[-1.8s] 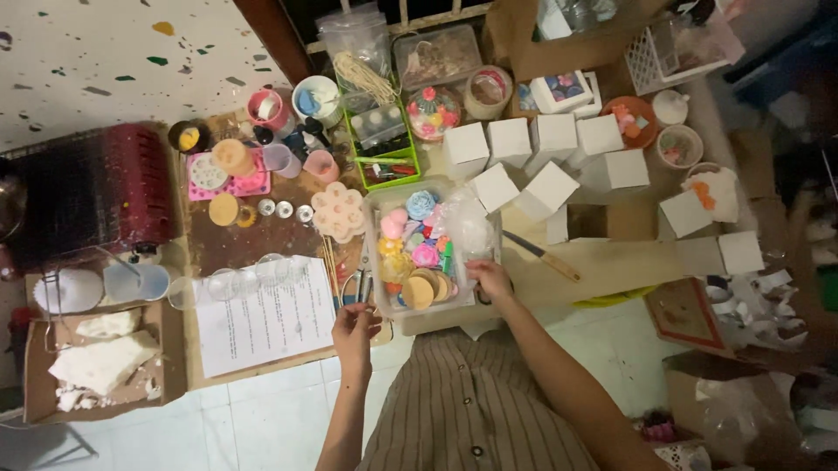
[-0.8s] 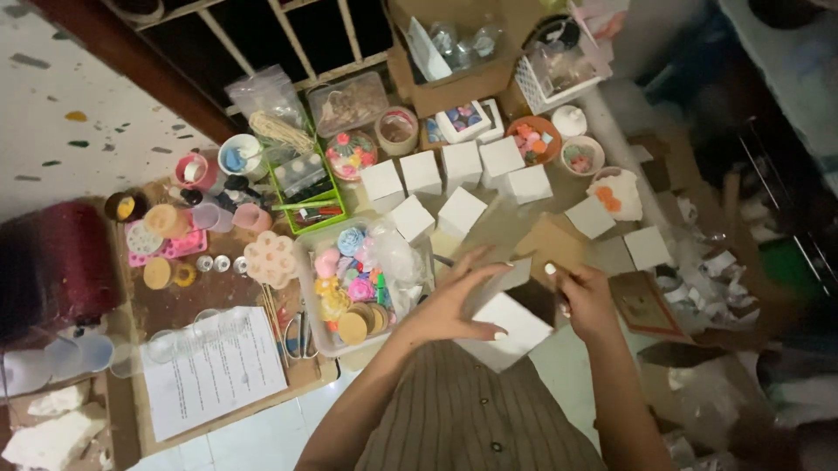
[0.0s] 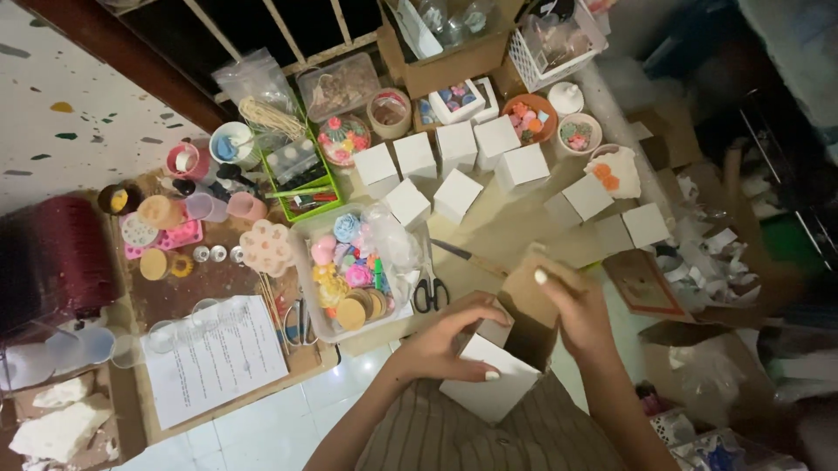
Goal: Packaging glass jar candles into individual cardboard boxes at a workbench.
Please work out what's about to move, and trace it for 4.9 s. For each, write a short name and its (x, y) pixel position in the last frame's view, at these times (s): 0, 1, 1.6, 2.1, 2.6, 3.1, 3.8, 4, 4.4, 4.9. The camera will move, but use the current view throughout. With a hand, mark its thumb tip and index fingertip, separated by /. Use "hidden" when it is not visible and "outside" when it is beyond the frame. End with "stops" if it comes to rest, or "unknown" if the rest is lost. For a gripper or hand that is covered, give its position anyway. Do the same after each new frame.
white cardboard box: (500, 360) (491, 365) (496, 367) (580, 263) (593, 239) stops
white cardboard box: (456, 196) (456, 196) (456, 196) (456, 196) (456, 196) (449, 219) (453, 337) (455, 350) (468, 346) (470, 343)
left hand: (491, 376)/(504, 325) (481, 336)/(473, 286) (492, 335)/(497, 301) (469, 302)/(457, 271) (406, 314)/(391, 293) (428, 315)/(398, 280) (444, 356)/(446, 289) (453, 364)/(448, 300) (477, 386)/(450, 316) (475, 383)/(452, 314)
right hand: (539, 283)/(533, 260) (532, 335)/(511, 316) (535, 345)/(518, 320) (577, 273)/(610, 246) (536, 236)/(553, 211) (447, 230)/(471, 194) (487, 342)/(459, 283) (478, 352)/(450, 292) (475, 351)/(462, 305) (477, 340)/(467, 306)

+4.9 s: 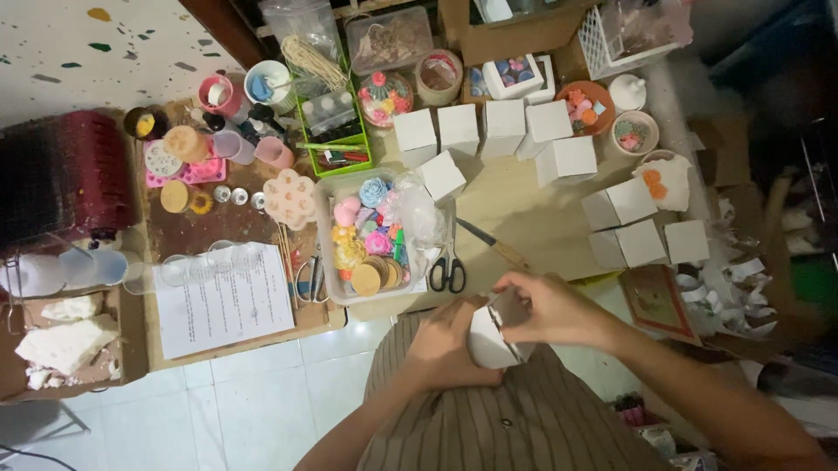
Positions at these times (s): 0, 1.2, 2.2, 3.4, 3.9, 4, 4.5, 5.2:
white cardboard box: (498, 332) (476, 330) (509, 309) (512, 182) stops
clear glass jar: hidden (487, 321) (551, 253) (525, 239) (475, 252) (474, 253) (531, 284) (475, 258)
round wooden lid: hidden (488, 319) (605, 231) (538, 231) (505, 256) (503, 257) (556, 289) (499, 257)
clear plastic wrap: hidden (488, 322) (557, 252) (523, 241) (466, 251) (460, 252) (405, 236) (416, 247)
dark paper label insert: hidden hidden (542, 249) hidden (462, 253) (460, 255) (521, 282) (471, 260)
left hand: (496, 373)/(483, 299) (477, 365)/(443, 289) (500, 338)/(475, 254) (481, 217)/(521, 221) (433, 225)/(457, 215) (434, 234)/(457, 222) (407, 248)/(399, 241) (460, 240)/(463, 229)
right hand: (506, 330)/(498, 294) (504, 359)/(502, 309) (640, 214)/(622, 214) (616, 216)/(594, 231) (507, 283)/(525, 231) (486, 291)/(510, 226) (521, 296)/(554, 260) (490, 263)/(499, 232)

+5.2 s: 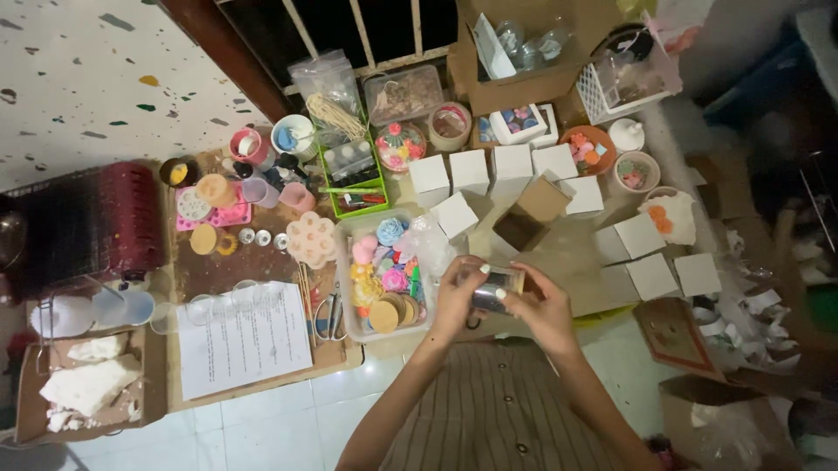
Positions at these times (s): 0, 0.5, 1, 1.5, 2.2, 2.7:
clear glass jar: (495, 289) (468, 279) (421, 268) (297, 312) (367, 299) (542, 265)
round wooden lid: (519, 288) (561, 271) (535, 271) (366, 309) (406, 308) (444, 307)
dark paper label insert: (491, 292) (464, 279) (418, 270) (296, 314) (359, 300) (798, 278)
left hand: (480, 272)/(481, 262) (444, 261)/(463, 266) (389, 260)/(415, 261) (261, 316)/(292, 306) (333, 290)/(354, 282) (516, 248)/(539, 253)
right hand: (510, 294)/(516, 264) (544, 271)/(556, 267) (515, 280)/(536, 262) (363, 333)/(359, 297) (404, 315)/(395, 295) (793, 298)/(794, 302)

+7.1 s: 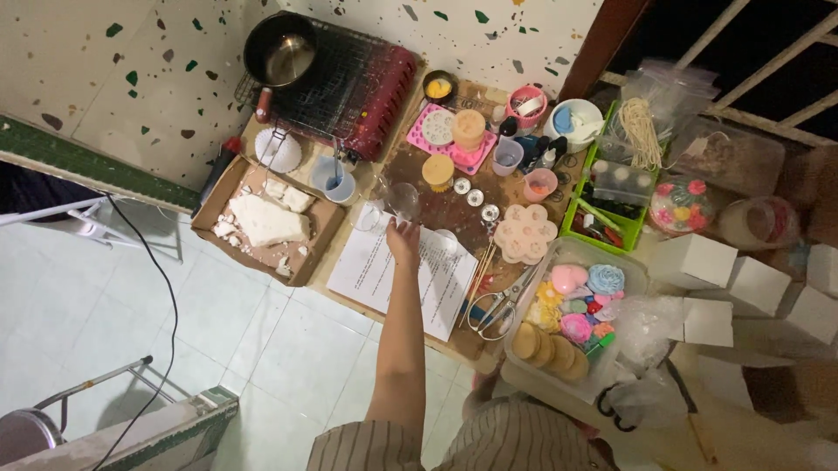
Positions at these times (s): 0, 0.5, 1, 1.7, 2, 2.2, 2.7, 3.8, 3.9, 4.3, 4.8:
white cardboard box: (775, 390) (775, 390) (775, 390) (775, 390) (775, 390) (774, 383) outside outside outside outside outside
clear glass jar: (444, 249) (443, 250) (431, 214) (441, 221) stops
left hand: (390, 221)/(394, 216) (459, 268)/(422, 241) (451, 224)/(416, 203) (440, 264)/(429, 251) (495, 329)/(493, 323) (592, 374)/(593, 364) outside outside outside outside outside

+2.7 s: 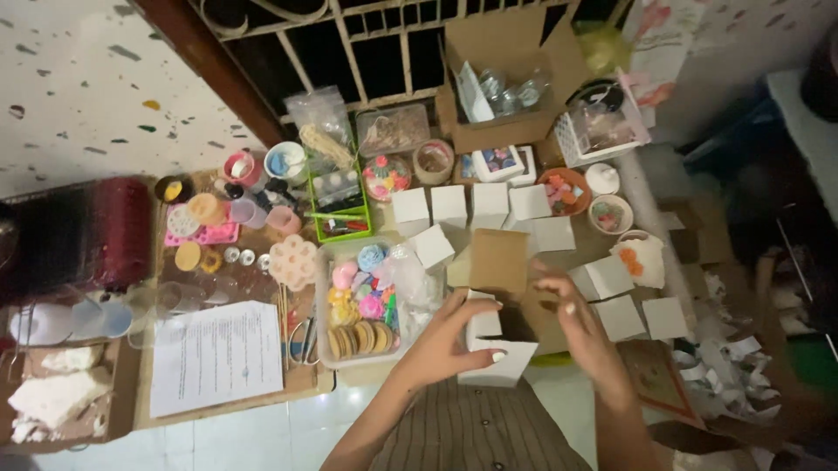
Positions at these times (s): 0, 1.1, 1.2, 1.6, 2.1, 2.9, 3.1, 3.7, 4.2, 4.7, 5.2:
white cardboard box: (498, 327) (509, 365) (512, 372) (509, 413) (506, 419) (521, 313) (527, 322) (550, 326) (565, 348) (565, 355) (566, 363)
left hand: (495, 360)/(499, 306) (505, 338)/(494, 290) (505, 342)/(506, 302) (505, 376)/(505, 355) (503, 381)/(507, 353) (524, 287)/(525, 256) (533, 296)/(530, 262) (527, 359)/(538, 287) (524, 362)/(558, 305) (530, 376)/(559, 314) (522, 381)/(560, 326)
right hand: (555, 298)/(534, 290) (563, 346)/(544, 326) (567, 354)/(548, 334) (552, 390)/(535, 370) (547, 404)/(532, 385) (538, 293)/(542, 274) (547, 300)/(549, 286) (569, 334)/(565, 304) (574, 349)/(575, 337) (578, 346)/(585, 339) (578, 361)/(589, 355)

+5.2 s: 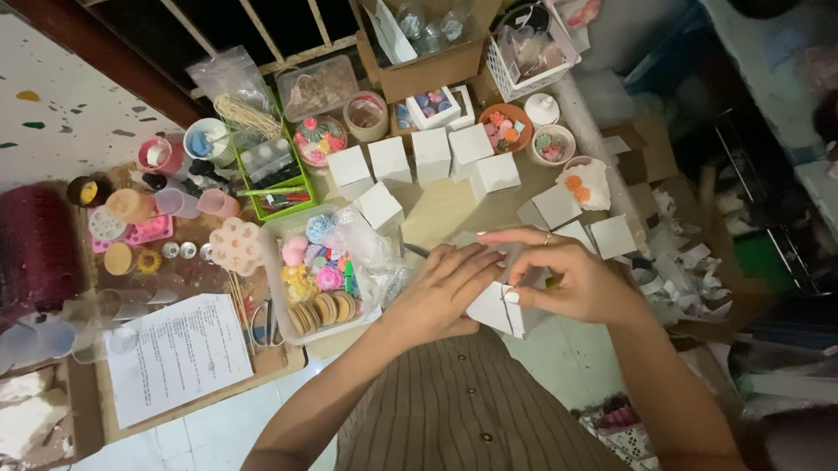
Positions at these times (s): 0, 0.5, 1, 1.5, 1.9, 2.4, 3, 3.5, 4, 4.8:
white cardboard box: (504, 301) (512, 303) (513, 319) (498, 285) (499, 283) (466, 300) (490, 298) (504, 338) (475, 342) (507, 225)
left hand: (471, 327)/(497, 266) (481, 330)/(494, 271) (471, 338)/(498, 278) (484, 337)/(498, 252) (491, 336)/(490, 234) (471, 338)/(463, 260) (482, 341)/(473, 253) (485, 379)/(492, 304) (486, 380)/(464, 297) (428, 311)/(407, 269)
right hand: (514, 297)/(524, 290) (534, 320)/(542, 312) (513, 316)/(522, 304) (528, 283)/(534, 268) (525, 291)/(513, 252) (480, 308)/(473, 271) (500, 291)/(494, 259) (508, 321)/(504, 298) (473, 335)/(470, 291) (496, 237)/(502, 209)

